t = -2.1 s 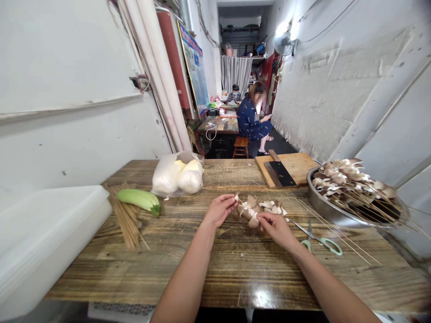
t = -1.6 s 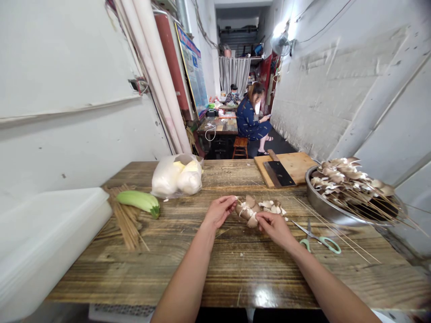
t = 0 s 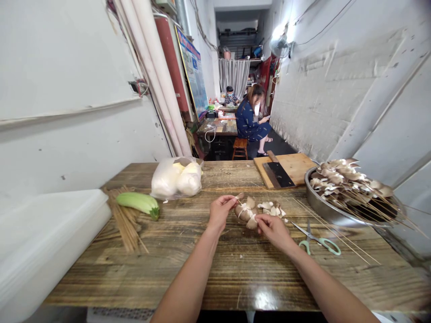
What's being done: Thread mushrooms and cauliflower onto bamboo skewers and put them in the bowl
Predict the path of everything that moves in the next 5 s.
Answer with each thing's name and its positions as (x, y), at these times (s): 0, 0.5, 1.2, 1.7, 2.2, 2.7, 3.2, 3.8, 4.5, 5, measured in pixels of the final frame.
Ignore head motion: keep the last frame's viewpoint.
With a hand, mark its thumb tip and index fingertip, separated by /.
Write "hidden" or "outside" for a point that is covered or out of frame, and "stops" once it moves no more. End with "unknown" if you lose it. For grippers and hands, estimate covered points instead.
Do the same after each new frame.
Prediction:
bamboo skewer full of mushrooms: (248, 214) (249, 214) (248, 214) (247, 218) (250, 210) (284, 187) (261, 200) (243, 214) stops
small oyster mushroom piece: hidden hidden hidden hidden hidden hidden (239, 195) (227, 197) (229, 201) (230, 200)
left hand: (238, 199)/(236, 198) (242, 203)/(240, 202) (240, 203)/(239, 199) (242, 205)/(241, 203) (237, 199)/(239, 198) (263, 206)/(262, 203) (240, 197)/(239, 200) (230, 199)/(228, 198) stops
right hand: (256, 219)/(254, 227) (256, 218)/(255, 227) (255, 220)/(254, 228) (253, 222)/(253, 232) (261, 214)/(260, 224) (290, 197)/(284, 202) (268, 208)/(264, 215) (250, 220)/(251, 230) stops

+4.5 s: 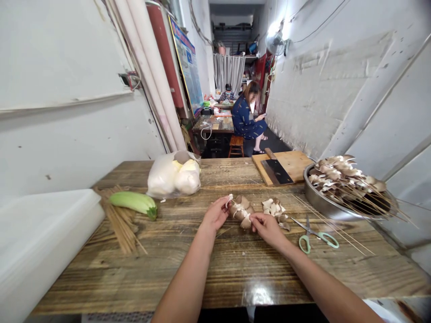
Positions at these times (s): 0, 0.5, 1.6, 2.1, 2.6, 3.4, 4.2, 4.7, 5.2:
bamboo skewer full of mushrooms: (242, 213) (243, 211) (249, 203) (247, 206) (249, 187) (339, 177) stops
small oyster mushroom piece: (230, 198) (231, 197) (241, 194) (240, 196) (240, 178) hidden hidden hidden hidden
left hand: (230, 197)/(229, 197) (230, 196)/(229, 196) (226, 193)/(231, 194) (240, 204)/(242, 202) (229, 198)/(236, 195) (235, 204)/(239, 201) (236, 205)/(240, 202) (235, 205)/(240, 202) (253, 213)/(250, 210)
right hand: (250, 217)/(250, 226) (251, 217)/(251, 227) (255, 210)/(252, 216) (252, 213)/(250, 219) (271, 211)/(265, 212) (353, 196)/(352, 202) (353, 201)/(351, 206) (351, 202)/(348, 206) (338, 233)/(335, 235)

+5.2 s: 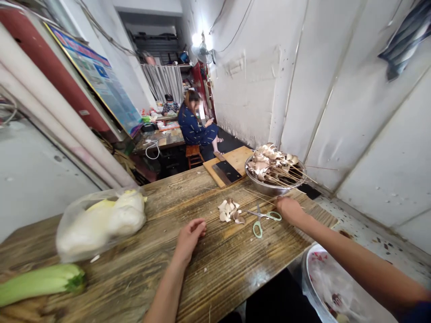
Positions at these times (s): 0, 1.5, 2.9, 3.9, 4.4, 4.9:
bamboo skewer: hidden (208, 205) (203, 221) (215, 227) (206, 229) (208, 227)
brown-capped oyster mushroom piece: hidden (199, 214) (163, 218) (171, 220) (180, 216) (185, 213)
left hand: (206, 223)/(205, 220) (196, 218)/(198, 214) (163, 218)/(163, 217) (172, 218)/(170, 219) (182, 217)/(178, 219) (181, 217)/(180, 218)
right hand: (280, 206)/(280, 209) (207, 214)/(207, 210) (212, 224)/(207, 224) (211, 220)/(209, 219) (208, 230)/(200, 224) (209, 229)/(202, 224)

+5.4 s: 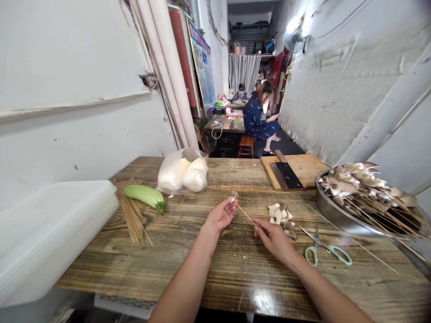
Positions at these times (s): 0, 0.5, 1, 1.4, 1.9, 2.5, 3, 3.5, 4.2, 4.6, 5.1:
bamboo skewer: (256, 225) (256, 223) (256, 223) (258, 225) (260, 229) (259, 222) (293, 194) (295, 195) (257, 219) stops
brown-capped oyster mushroom piece: (234, 196) (237, 197) (240, 200) (241, 202) (251, 209) (256, 213) (296, 191) (295, 192) (255, 212) stops
left hand: (232, 200)/(233, 198) (235, 200)/(236, 200) (237, 200)/(237, 202) (239, 202)/(237, 204) (249, 209)/(247, 210) (254, 212)/(252, 214) (264, 207)/(265, 206) (276, 204)/(275, 205) (236, 199)/(231, 195) (239, 202)/(237, 200) (236, 199)/(235, 199)
right hand: (257, 228)/(249, 219) (257, 226)/(250, 219) (257, 226)/(249, 219) (258, 227)/(249, 220) (258, 224)/(250, 220) (258, 221)/(252, 224) (296, 199)/(290, 198) (295, 200)/(288, 200) (259, 222)/(254, 226) stops

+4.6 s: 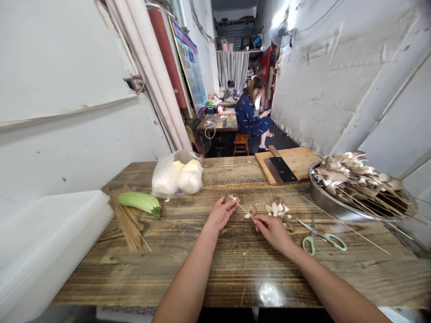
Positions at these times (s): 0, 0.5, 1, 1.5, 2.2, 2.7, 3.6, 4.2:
bamboo skewer: (253, 218) (254, 217) (254, 218) (254, 218) (293, 186) (291, 187) (253, 216) (252, 217)
brown-capped oyster mushroom piece: (251, 213) (252, 211) (252, 212) (252, 212) (297, 183) (295, 183) (254, 210) (252, 211)
oyster mushroom piece: (230, 198) (231, 198) (231, 199) (235, 200) (286, 179) (285, 180) (244, 212) (243, 214)
left hand: (236, 200)/(233, 198) (232, 197)/(231, 197) (232, 197)/(231, 197) (237, 200)/(235, 200) (260, 211)/(259, 209) (278, 213)/(274, 217) (235, 196)/(232, 196) (231, 196)/(230, 196)
right hand: (255, 220)/(250, 223) (255, 219)/(251, 222) (256, 220)/(251, 224) (255, 219)/(251, 224) (295, 191)/(289, 189) (294, 192)/(287, 191) (257, 219)/(251, 222) (255, 220)/(250, 222)

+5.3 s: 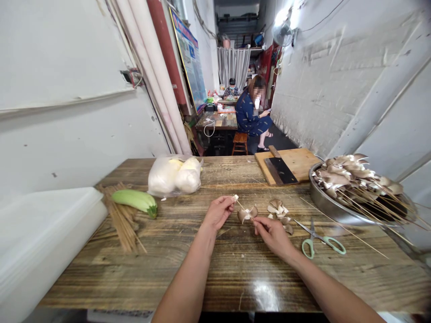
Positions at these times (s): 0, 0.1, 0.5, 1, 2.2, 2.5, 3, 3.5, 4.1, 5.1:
small white-stemmed mushroom piece: (235, 198) (235, 198) (235, 198) (245, 207) (249, 204) (248, 204) (235, 199) (224, 205) (225, 197) (229, 193)
left hand: (235, 199)/(234, 200) (236, 199)/(234, 200) (235, 199)/(234, 198) (245, 207)/(244, 208) (250, 203)/(247, 205) (250, 203)/(246, 204) (236, 198)/(233, 198) (227, 206)/(225, 204) (226, 199)/(227, 197) (226, 198)/(226, 193)
right hand: (255, 222)/(251, 228) (255, 222)/(251, 229) (255, 222)/(250, 225) (255, 220)/(249, 224) (262, 217)/(259, 226) (261, 218)/(254, 224) (258, 221)/(253, 228) (256, 226)/(251, 231) (256, 226)/(249, 229) (257, 223)/(253, 229)

